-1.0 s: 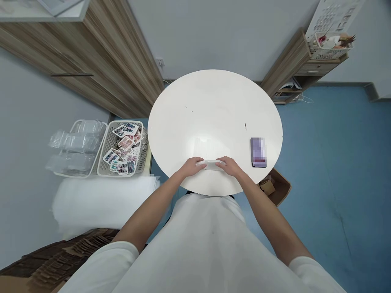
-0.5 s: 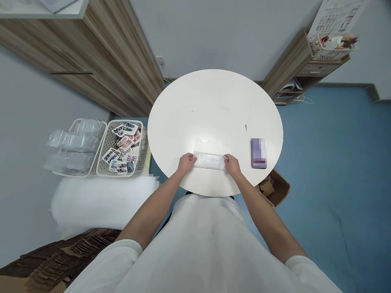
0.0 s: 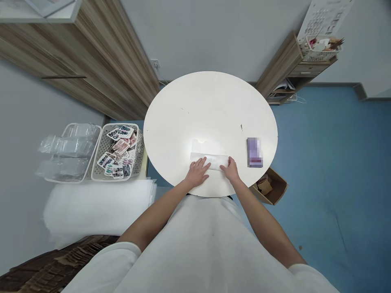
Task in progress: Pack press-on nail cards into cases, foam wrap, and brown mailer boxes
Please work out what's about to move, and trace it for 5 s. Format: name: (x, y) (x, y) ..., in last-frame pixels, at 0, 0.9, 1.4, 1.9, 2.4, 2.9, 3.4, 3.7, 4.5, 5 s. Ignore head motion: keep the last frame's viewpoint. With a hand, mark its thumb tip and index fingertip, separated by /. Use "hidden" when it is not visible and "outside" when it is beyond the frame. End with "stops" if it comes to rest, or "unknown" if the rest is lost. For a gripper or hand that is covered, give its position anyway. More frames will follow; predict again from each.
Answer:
white foam-wrapped nail case: (211, 161) (209, 165) (207, 165) (199, 168) (202, 168) (204, 164) (205, 162) (205, 162) (206, 180) (207, 169)
left hand: (208, 176)/(211, 165) (209, 184)/(214, 172) (210, 186)/(215, 175) (195, 177)/(184, 169) (193, 173)/(193, 172) (208, 180)/(209, 177) (207, 177)/(208, 169) (207, 177)/(209, 169) (207, 195)/(209, 181) (203, 175)/(202, 168)
right hand: (221, 166)/(229, 157) (220, 169)/(219, 168) (219, 173)/(219, 163) (208, 176)/(207, 164) (208, 176)/(207, 165) (210, 170)/(208, 165) (210, 172)/(209, 165) (210, 181)/(207, 166) (209, 189)/(208, 181) (209, 168)/(208, 165)

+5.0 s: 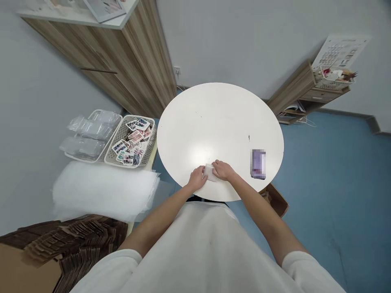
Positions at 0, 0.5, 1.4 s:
white foam-wrapped nail case: (210, 172) (211, 170) (189, 156)
left hand: (206, 177)/(206, 171) (204, 176)/(200, 173) (185, 162)/(183, 156)
right hand: (213, 171)/(212, 169) (226, 184)/(225, 178) (190, 163)/(197, 154)

